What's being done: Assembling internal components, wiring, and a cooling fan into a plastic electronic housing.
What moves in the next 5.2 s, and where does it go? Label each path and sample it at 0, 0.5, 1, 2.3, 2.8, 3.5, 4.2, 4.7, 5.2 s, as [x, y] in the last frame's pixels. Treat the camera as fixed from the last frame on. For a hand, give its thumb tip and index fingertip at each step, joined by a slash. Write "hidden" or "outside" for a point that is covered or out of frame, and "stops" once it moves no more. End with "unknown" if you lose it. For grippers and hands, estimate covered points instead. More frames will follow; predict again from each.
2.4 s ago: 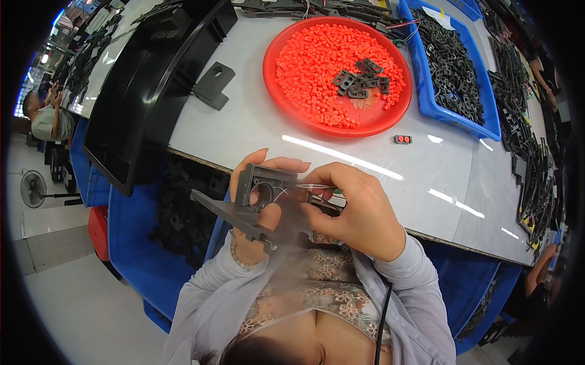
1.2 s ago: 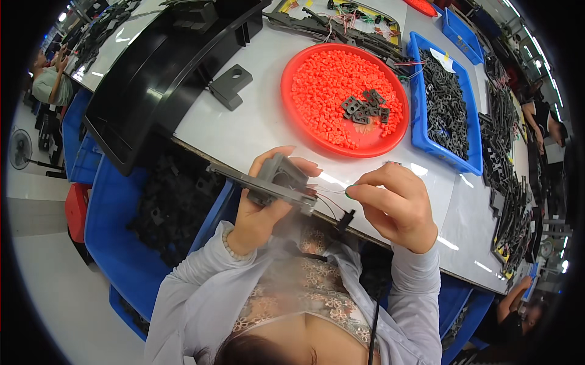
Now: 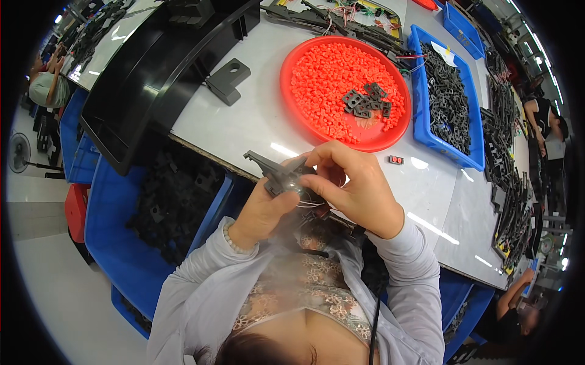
gray plastic housing with rail and wiring: [288, 179] [282, 169] [282, 166] [283, 172] [282, 175] [288, 181] [292, 179] stops
left hand: [289, 193]/[308, 159] [290, 170]/[300, 147] [289, 168]/[297, 143] [282, 163]/[285, 133] [287, 170]/[287, 136] [297, 174]/[294, 144] [296, 172]/[297, 147] [295, 170]/[298, 144] [296, 164]/[300, 143]
right hand: [308, 182]/[312, 172] [311, 199]/[306, 187] [305, 202]/[299, 187] [372, 185]/[371, 172] [346, 186]/[347, 190] [310, 204]/[310, 208] [307, 209]/[304, 177] [333, 202]/[315, 177] [338, 195]/[326, 176]

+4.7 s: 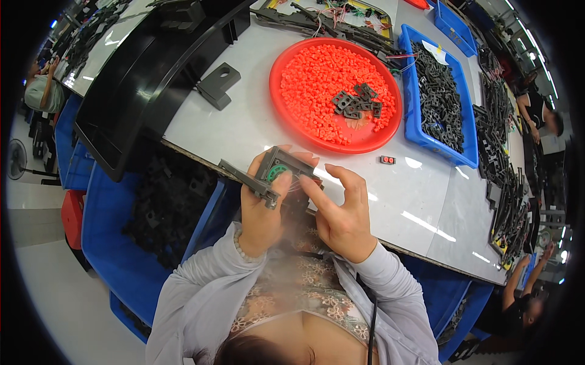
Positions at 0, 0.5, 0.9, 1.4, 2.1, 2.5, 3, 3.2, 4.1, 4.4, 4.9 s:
gray plastic housing with rail and wiring: [285, 181] [287, 178] [298, 181] [307, 181] [317, 188] [314, 185] [308, 188] [300, 183] [293, 176] stops
gray L-shaped housing cover: hidden hidden hidden hidden [412, 200] [396, 195] [371, 197] [339, 198] [321, 194] [305, 187] [301, 184]
left hand: [286, 172]/[289, 147] [287, 167]/[291, 145] [292, 165]/[299, 148] [306, 163]/[312, 146] [305, 170]/[321, 153] [257, 170]/[322, 150] [256, 175]/[318, 151] [259, 186]/[316, 153] [287, 203]/[316, 154] [247, 184]/[301, 146] [234, 170]/[298, 148]
right hand: [325, 204]/[306, 179] [330, 197]/[318, 178] [474, 150]/[474, 145] [476, 170]/[480, 167] [430, 195]/[423, 189] [393, 196]/[412, 176] [370, 205]/[386, 169] [336, 217]/[342, 171] [315, 222]/[331, 166] [305, 240]/[339, 166] [303, 236]/[336, 168]

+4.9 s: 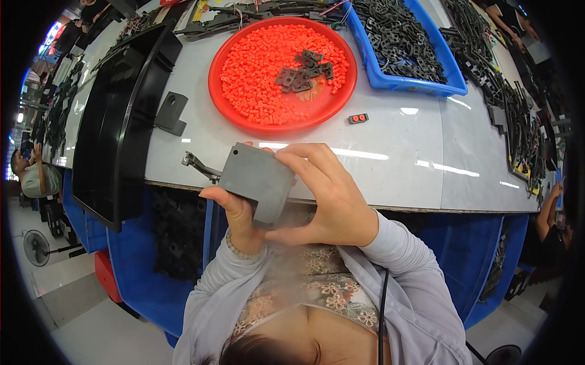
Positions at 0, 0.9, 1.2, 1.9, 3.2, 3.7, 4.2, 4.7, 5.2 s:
gray plastic housing with rail and wiring: [245, 181] [237, 178] [244, 190] [251, 159] [123, 63] [131, 58] stops
gray L-shaped housing cover: [258, 181] [247, 179] [256, 190] [259, 156] [127, 64] stops
gray housing shell with round hole: [171, 113] [171, 113] [171, 113] [171, 113] [171, 113] [171, 113] [186, 116] [189, 126] [199, 133]
long gray rail with wired components: hidden hidden hidden hidden hidden hidden [298, 12] outside [456, 48]
left hand: [193, 191]/[250, 145] [223, 175]/[237, 135] [227, 194]/[236, 139] [225, 157]/[241, 131] [129, 72]/[112, 63] [191, 129]/[165, 109] [208, 135]/[174, 105] [204, 150]/[183, 101] [204, 153]/[192, 108]
right hand: [278, 230]/[282, 153] [272, 213]/[277, 149] [271, 187]/[262, 166] [268, 195]/[272, 134] [345, 125]/[336, 109] [322, 20]/[316, 15] [318, 13]/[316, 8] outside [464, 66]/[396, 33]

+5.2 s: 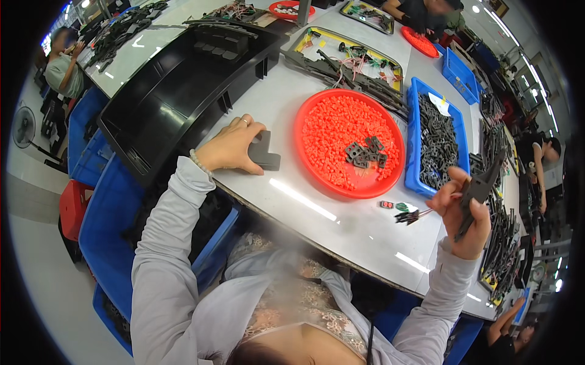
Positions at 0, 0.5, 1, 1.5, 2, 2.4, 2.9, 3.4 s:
gray housing shell with round hole: [262, 151] [303, 183] [316, 220] [291, 211] [326, 230] [331, 227] [330, 231] [331, 232]
long gray rail with wired components: [477, 192] [412, 210] [367, 203] [378, 231] [358, 236] [350, 225] [367, 228] [345, 226]
left hand: [257, 170]/[266, 127] [271, 157]/[323, 162] [278, 190]/[339, 185] [284, 192]/[315, 186] [325, 253]/[351, 206] [336, 255]/[337, 197] [334, 261]/[344, 205] [335, 260]/[346, 213]
right hand: [477, 204]/[448, 167] [398, 222]/[392, 192] [372, 210]/[356, 199] [381, 231]/[372, 227] [367, 226]/[356, 220] [377, 216]/[375, 185] [363, 243]/[363, 222] [360, 243]/[358, 220]

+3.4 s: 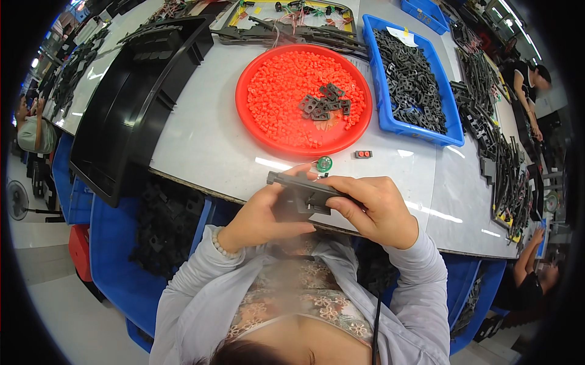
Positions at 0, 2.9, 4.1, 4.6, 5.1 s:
gray housing shell with round hole: [294, 201] [259, 189] [257, 178] [262, 177] [247, 172]
long gray rail with wired components: [311, 190] [250, 209] [245, 191] [241, 180] [239, 180]
small plate with two red buttons: [363, 154] [301, 192] [295, 183] [293, 202] hidden
left hand: [310, 231]/[312, 174] [261, 250]/[278, 144] [264, 224]/[276, 147] [264, 212]/[280, 142] [266, 191]/[266, 138]
right hand: [331, 206]/[322, 180] [311, 215]/[303, 196] [301, 208]/[300, 180] [296, 224]/[274, 233] [294, 207]/[274, 238]

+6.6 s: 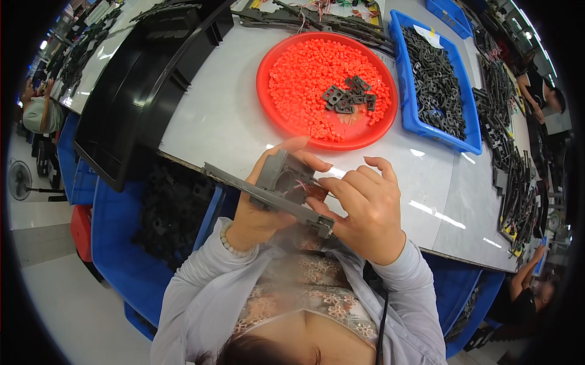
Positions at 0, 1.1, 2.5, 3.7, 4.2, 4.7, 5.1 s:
long gray rail with wired components: [272, 201] [242, 201] [268, 208] [255, 180] [276, 187] [281, 175] [283, 172]
left hand: [298, 209]/[300, 137] [279, 222]/[286, 142] [302, 216]/[296, 147] [280, 194]/[292, 139] [282, 224]/[318, 161] [280, 204]/[317, 178] [274, 197]/[320, 175]
right hand: [318, 201]/[327, 190] [310, 201]/[321, 189] [323, 200]/[325, 183] [351, 202]/[348, 194] [297, 225]/[312, 196] [312, 221]/[309, 201] [313, 224]/[309, 203]

